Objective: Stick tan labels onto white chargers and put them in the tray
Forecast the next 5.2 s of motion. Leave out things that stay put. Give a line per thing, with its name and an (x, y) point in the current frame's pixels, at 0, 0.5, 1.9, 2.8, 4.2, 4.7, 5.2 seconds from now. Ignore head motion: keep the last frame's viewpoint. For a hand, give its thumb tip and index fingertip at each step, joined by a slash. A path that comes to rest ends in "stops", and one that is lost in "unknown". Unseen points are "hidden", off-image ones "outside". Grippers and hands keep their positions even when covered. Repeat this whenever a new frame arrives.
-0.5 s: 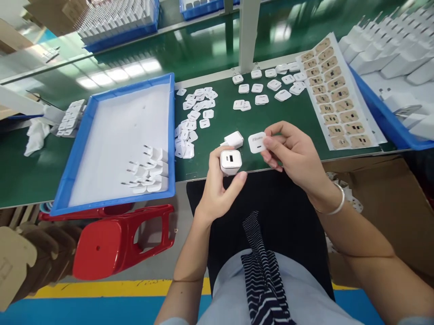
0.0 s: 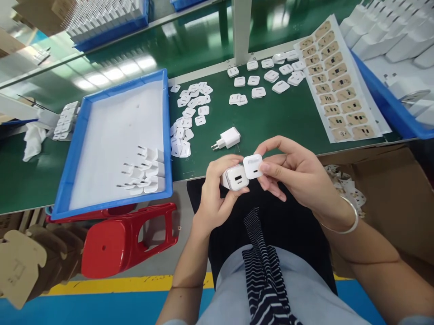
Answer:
white charger: (235, 178) (233, 185) (237, 186) (235, 196) (139, 150) hidden hidden
white printed faceplate label: (253, 166) (247, 183) (249, 185) (235, 194) hidden hidden hidden
white charger: (229, 138) (229, 138) (229, 138) (229, 138) (153, 152) hidden hidden
left hand: (251, 195)/(241, 165) (243, 206)/(246, 171) (249, 203)/(251, 174) (255, 208)/(247, 191) (136, 144)/(139, 149) (107, 122)/(128, 143) unknown
right hand: (257, 164)/(259, 160) (254, 178)/(262, 177) (248, 185)/(264, 168) (254, 156)/(255, 160) (140, 142)/(157, 151) (185, 142)/(178, 139) (423, 111)/outside

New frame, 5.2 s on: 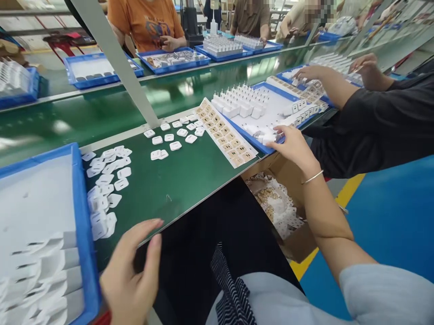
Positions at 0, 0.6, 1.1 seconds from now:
white charger: (270, 139) (269, 138) (285, 120)
right hand: (268, 144)/(271, 131) (269, 136)/(273, 138) (279, 123)/(280, 118)

